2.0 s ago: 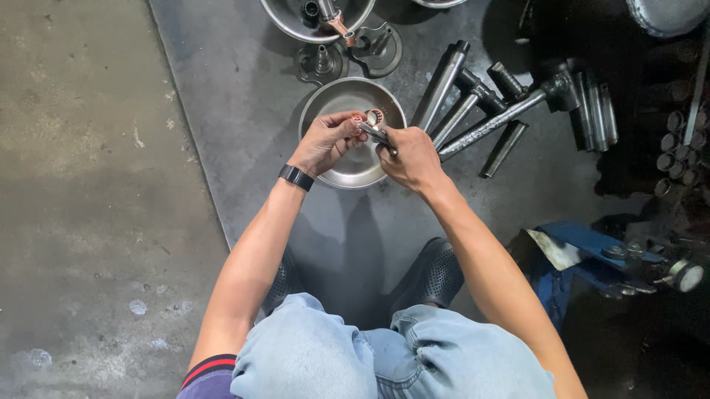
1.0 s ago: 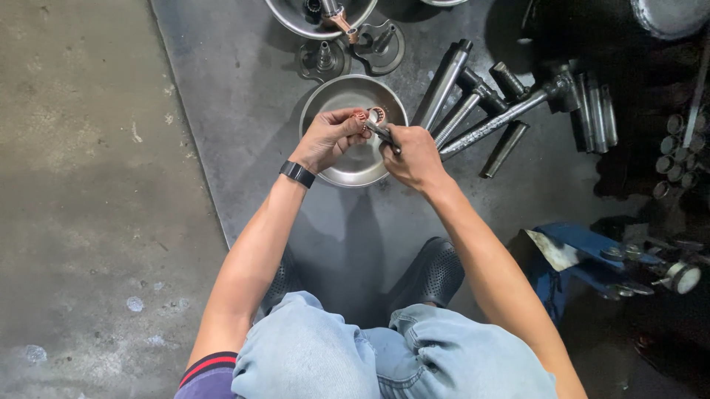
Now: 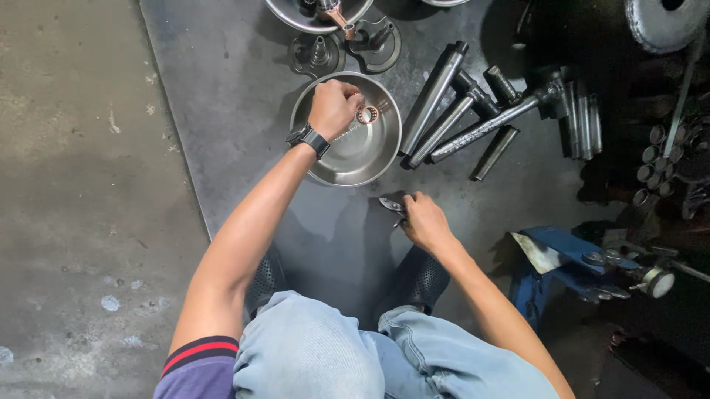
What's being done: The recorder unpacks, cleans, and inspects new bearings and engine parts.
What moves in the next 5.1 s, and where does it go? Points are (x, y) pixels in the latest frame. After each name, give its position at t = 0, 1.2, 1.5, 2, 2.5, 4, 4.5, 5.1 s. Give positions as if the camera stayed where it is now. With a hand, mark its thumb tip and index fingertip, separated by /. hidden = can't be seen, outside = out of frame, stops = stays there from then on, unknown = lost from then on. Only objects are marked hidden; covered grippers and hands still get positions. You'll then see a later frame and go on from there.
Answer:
small copper bearing cage: hidden (336, 125) (332, 124) (349, 122) hidden hidden hidden (346, 169)
large copper bearing cage: (367, 114) (340, 161) stops
small silver needle bearing cage: hidden hidden hidden hidden hidden hidden (373, 93) (325, 122)
left hand: (359, 96)/(360, 93) (336, 130)/(339, 126) (329, 128)/(334, 122) (347, 132)/(351, 122) (351, 139)/(357, 118) (365, 124)/(371, 109) (366, 106)/(366, 104) (324, 130)/(329, 125)
right hand: (405, 221)/(407, 208) (367, 137)/(360, 104) (363, 127)/(361, 121) (355, 125)/(358, 120) (377, 104)/(351, 120) (440, 3)/outside (382, 85)/(383, 73) (357, 126)/(359, 121)

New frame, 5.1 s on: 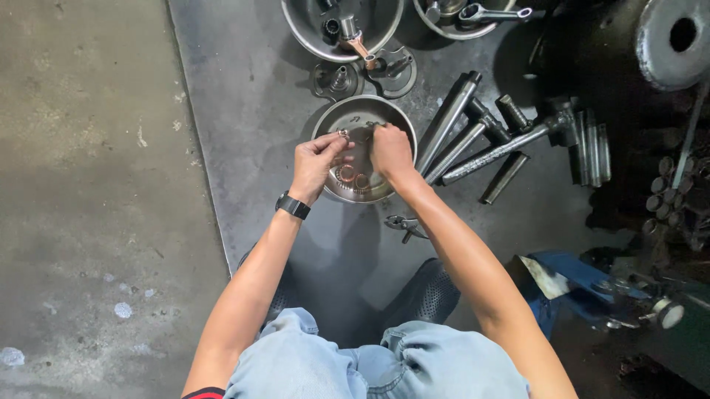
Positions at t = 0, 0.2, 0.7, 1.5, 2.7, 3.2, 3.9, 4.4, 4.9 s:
small silver needle bearing cage: (343, 134) (345, 135) (349, 138) (353, 139) (352, 134) (355, 134) (352, 134) (358, 132) (349, 126)
left hand: (342, 143)/(347, 137) (342, 140)/(347, 134) (345, 146)/(352, 138) (351, 151)/(355, 142) (350, 143)/(356, 135) (353, 141)/(358, 133) (352, 142)/(357, 132) (357, 141)/(362, 132) (349, 136)/(355, 128)

